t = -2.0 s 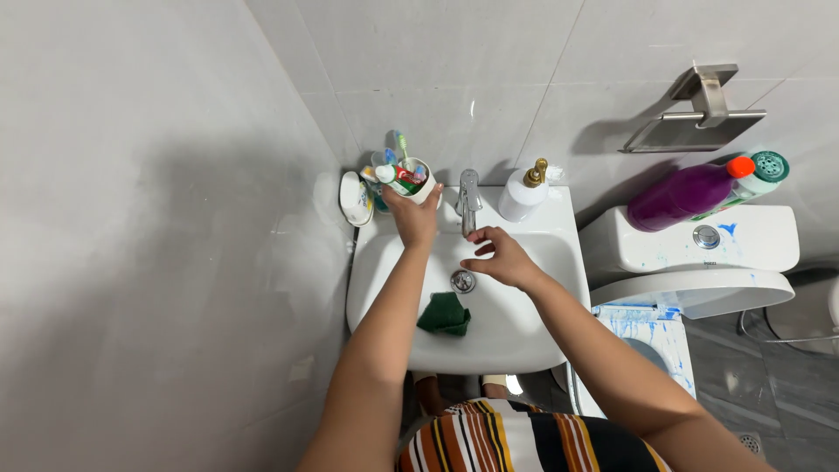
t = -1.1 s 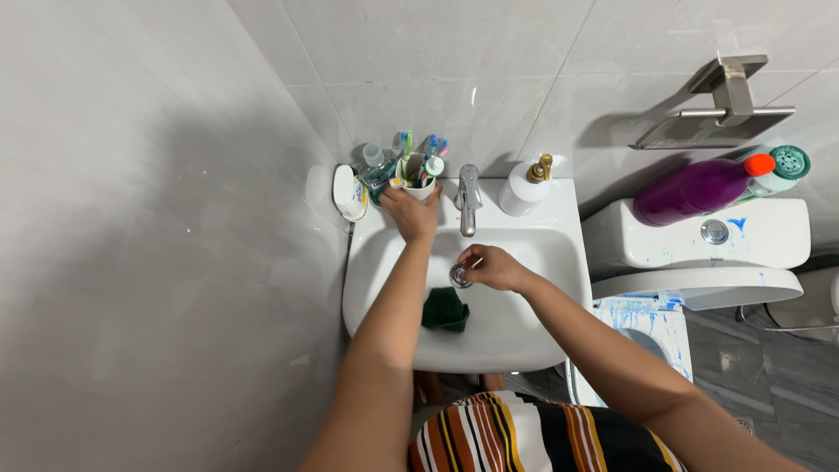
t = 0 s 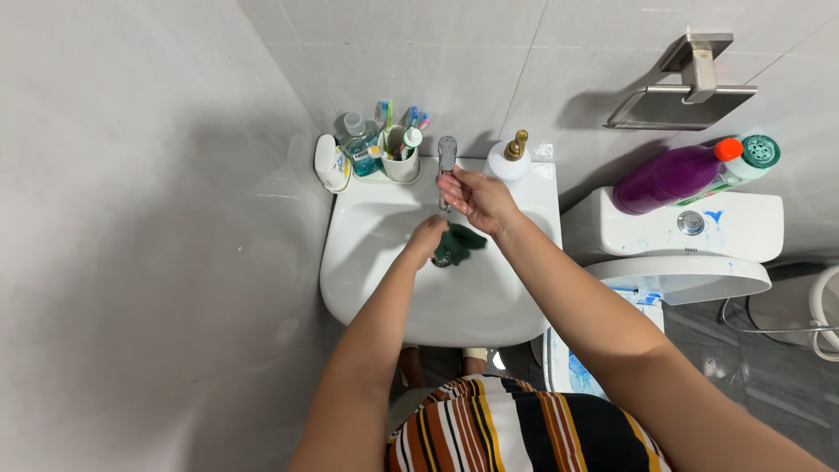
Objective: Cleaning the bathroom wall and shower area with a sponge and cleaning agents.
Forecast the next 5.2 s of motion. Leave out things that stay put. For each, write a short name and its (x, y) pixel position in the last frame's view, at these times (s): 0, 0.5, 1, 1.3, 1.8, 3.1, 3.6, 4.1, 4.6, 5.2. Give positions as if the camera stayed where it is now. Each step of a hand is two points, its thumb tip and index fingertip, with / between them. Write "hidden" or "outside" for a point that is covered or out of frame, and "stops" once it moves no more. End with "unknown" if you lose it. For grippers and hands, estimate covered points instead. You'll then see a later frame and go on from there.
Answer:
green scouring pad: (458, 243) (430, 235) (443, 232) (454, 224) (525, 292) (483, 305) (693, 308) (697, 240) (611, 211) (637, 204)
chrome faucet lever: (447, 152) (433, 157) (431, 160) (395, 131) stops
purple bottle with orange cap: (670, 177) (670, 177) (670, 177) (670, 177) (670, 177) (670, 177) (670, 177) (670, 177) (648, 157) (699, 171)
left hand: (446, 223)/(446, 228) (433, 239)/(432, 231) (458, 235)/(446, 227) (458, 231)/(454, 213) (515, 272)/(504, 274) (445, 252)/(461, 245) (601, 262)/(611, 247) (571, 229)/(579, 226) (532, 224)/(542, 213) (529, 217)/(548, 198)
right hand: (460, 166)/(449, 173) (438, 186)/(450, 154) (434, 183)/(431, 172) (462, 210)/(457, 184) (519, 297)/(522, 281) (530, 350)/(537, 335) (634, 273)/(610, 272) (628, 218)/(609, 211) (569, 181)/(621, 178) (601, 201)/(654, 162)

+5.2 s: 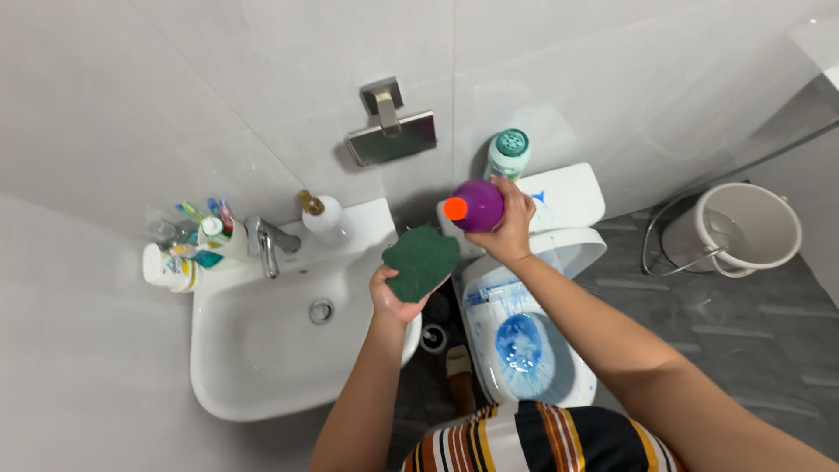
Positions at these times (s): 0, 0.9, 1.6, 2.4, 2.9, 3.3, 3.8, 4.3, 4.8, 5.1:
green scouring pad: (421, 262) (472, 305) (650, 326) (809, 271) (761, 233) (704, 219) (675, 224) (680, 225) (689, 229) (687, 227)
purple bottle with orange cap: (478, 207) (617, 362) outside outside outside (799, 215) (743, 222) (741, 226) (757, 229) (753, 227)
clear plastic water dipper: hidden hidden hidden (726, 224) (726, 224) (726, 224) (726, 224) (703, 252) (742, 234) (734, 240)
chrome shower head: hidden hidden (689, 238) (689, 238) (689, 238) (689, 238) (725, 240) outside stops
left hand: (393, 271)/(418, 241) (440, 305)/(477, 273) (653, 321)/(656, 323) (829, 283)/(802, 266) (792, 249)/(770, 223) (714, 233)/(709, 227) (681, 234)/(676, 228) (683, 233)/(679, 229) (691, 238)/(687, 234) (690, 237)/(687, 233)
right hand: (469, 229)/(498, 180) (551, 253)/(543, 221) (727, 376)/(793, 353) (763, 317)/(803, 284) (738, 269)/(753, 237) (671, 255)/(673, 233) (647, 250)/(646, 256) (643, 237)/(643, 235) (710, 264)/(707, 266) (716, 270)/(718, 274)

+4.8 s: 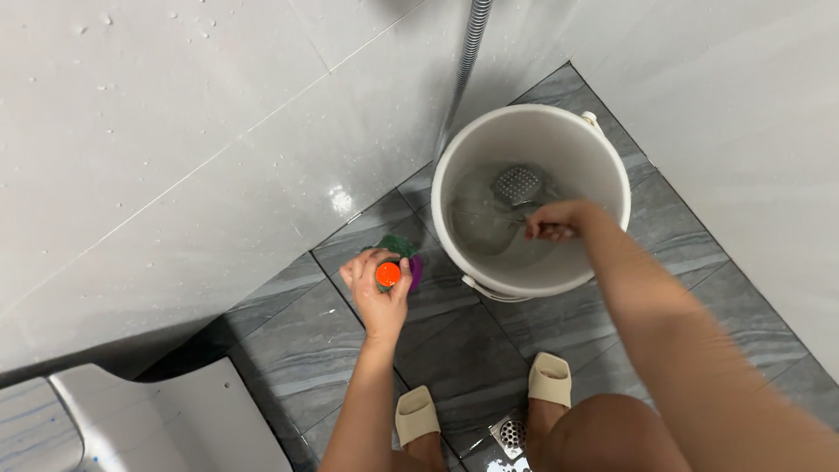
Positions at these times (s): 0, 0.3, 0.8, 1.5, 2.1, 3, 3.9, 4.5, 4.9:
green scouring pad: (395, 246) (392, 244) (391, 250) (328, 270) outside outside outside (140, 138) (133, 202)
purple bottle with orange cap: (404, 273) (404, 265) (403, 276) (258, 321) hidden hidden hidden hidden hidden
clear plastic water dipper: (484, 223) (490, 227) (487, 214) (486, 171) hidden hidden hidden hidden hidden
left hand: (405, 262)/(393, 258) (404, 260)/(392, 256) (401, 264)/(390, 260) (339, 289)/(322, 284) outside unknown
right hand: (532, 233)/(530, 236) (544, 238)/(552, 240) (525, 239)/(532, 236) (542, 253)/(545, 244) (496, 74)/(509, 84) outside outside unknown

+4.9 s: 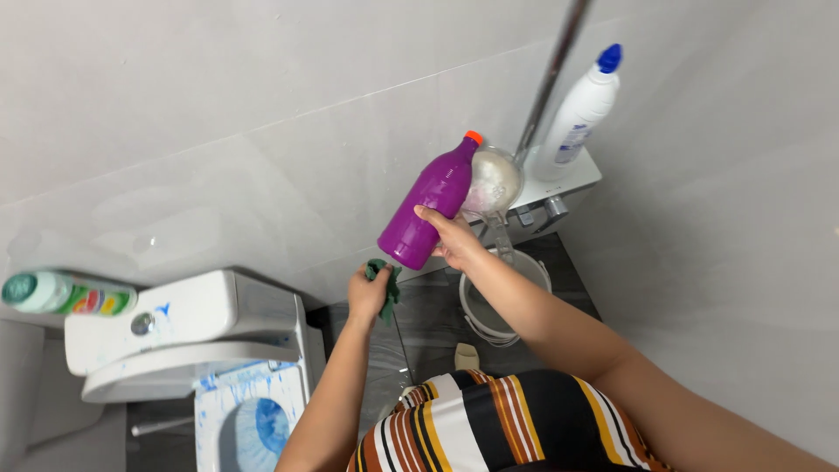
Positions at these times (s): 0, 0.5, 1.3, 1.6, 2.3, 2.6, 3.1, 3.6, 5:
green scouring pad: (385, 287) (332, 343) (257, 379) (269, 353) (458, 193) (441, 168) (423, 174) (421, 141) (464, 189)
purple bottle with orange cap: (430, 205) (283, 294) (117, 311) (86, 301) stops
clear plastic water dipper: (489, 181) (489, 181) (489, 181) (489, 181) (489, 181) (443, 172) (450, 169) (450, 169) (445, 175)
left hand: (389, 265)/(386, 270) (307, 334)/(318, 329) (235, 380)/(255, 366) (254, 360)/(273, 343) (458, 215)/(469, 207) (447, 185)/(447, 180) (444, 193)/(444, 180) (418, 148)/(424, 134) (450, 200)/(459, 181)
right hand: (419, 210)/(422, 206) (316, 310)/(320, 254) (181, 319)/(181, 264) (245, 303)/(251, 269) (467, 236)/(481, 231) (458, 222)/(458, 230) (452, 210)/(452, 218) (460, 196)/(478, 194) (471, 199)/(494, 184)

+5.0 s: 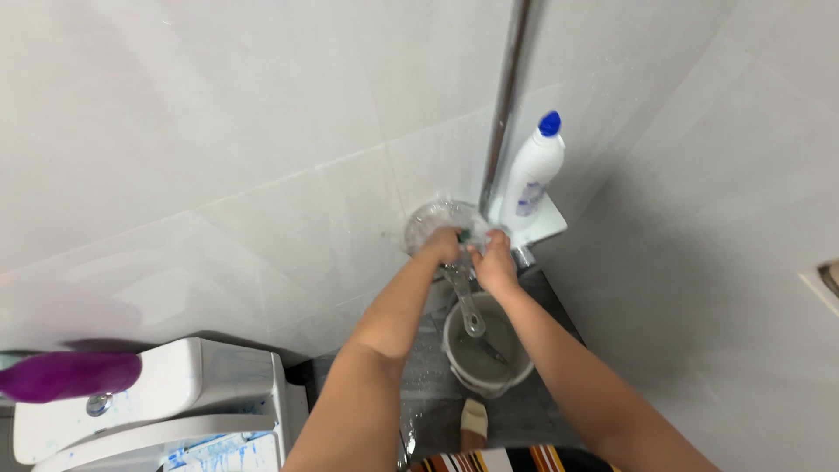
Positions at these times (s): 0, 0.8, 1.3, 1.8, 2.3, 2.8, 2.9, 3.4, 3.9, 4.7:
green scouring pad: (463, 237) (108, 243) outside outside outside (53, 437) (52, 439) (50, 453) (48, 467) outside
purple bottle with orange cap: (71, 375) (71, 375) (71, 375) (71, 375) (71, 375) (54, 426) (47, 429) (18, 431) outside outside
clear plastic water dipper: (443, 228) (437, 255) (437, 255) (437, 255) hidden hidden hidden hidden hidden hidden
left hand: (450, 250)/(457, 229) (152, 203)/(104, 214) outside outside outside (76, 432)/(37, 433) (108, 426)/(59, 414) (81, 434)/(46, 443) (76, 452)/(24, 466) outside
right hand: (471, 248)/(493, 233) (307, 270)/(315, 253) (283, 305)/(295, 293) (259, 348)/(272, 335) (151, 389)/(158, 372) (90, 441)/(74, 383) (86, 445)/(66, 391) (63, 443)/(55, 385) (49, 458)/(33, 386) (104, 358)/(82, 334)

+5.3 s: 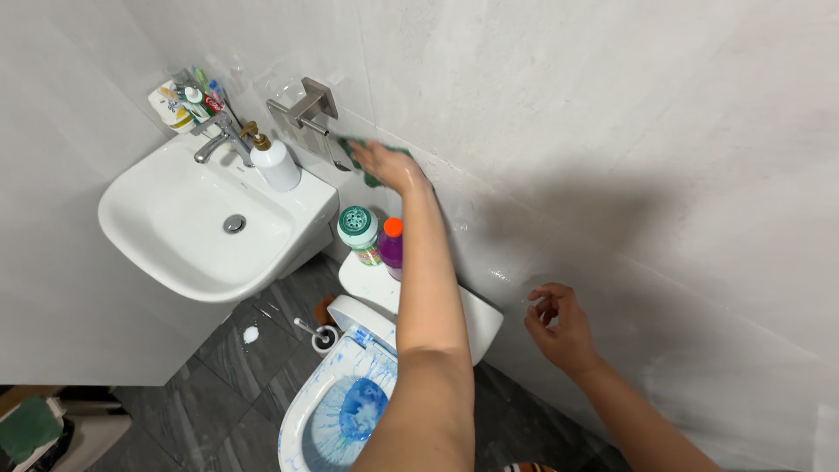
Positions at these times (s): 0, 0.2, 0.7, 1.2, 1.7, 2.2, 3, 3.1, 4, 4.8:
green scouring pad: (367, 157) (443, 221) (458, 268) (389, 145) (358, 168) (335, 65) (375, 120) (380, 126) (633, 277) (813, 384)
clear plastic water dipper: outside outside outside outside outside outside outside outside outside (785, 457)
left hand: (373, 145)/(354, 141) (455, 208)/(430, 205) (461, 258)/(448, 260) (401, 130)/(377, 124) (391, 115)/(364, 100) (364, 49)/(345, 35) (387, 108)/(359, 109) (407, 116)/(374, 109) (663, 315)/(665, 292) (785, 403)/(821, 418)
right hand: (528, 313)/(539, 292) (526, 312)/(537, 290) (530, 313)/(539, 295) (541, 315)/(551, 296) (538, 305)/(541, 285) (551, 297)/(557, 278) (531, 331)/(536, 306) (529, 332)/(532, 306) (669, 432)/(677, 437) outside

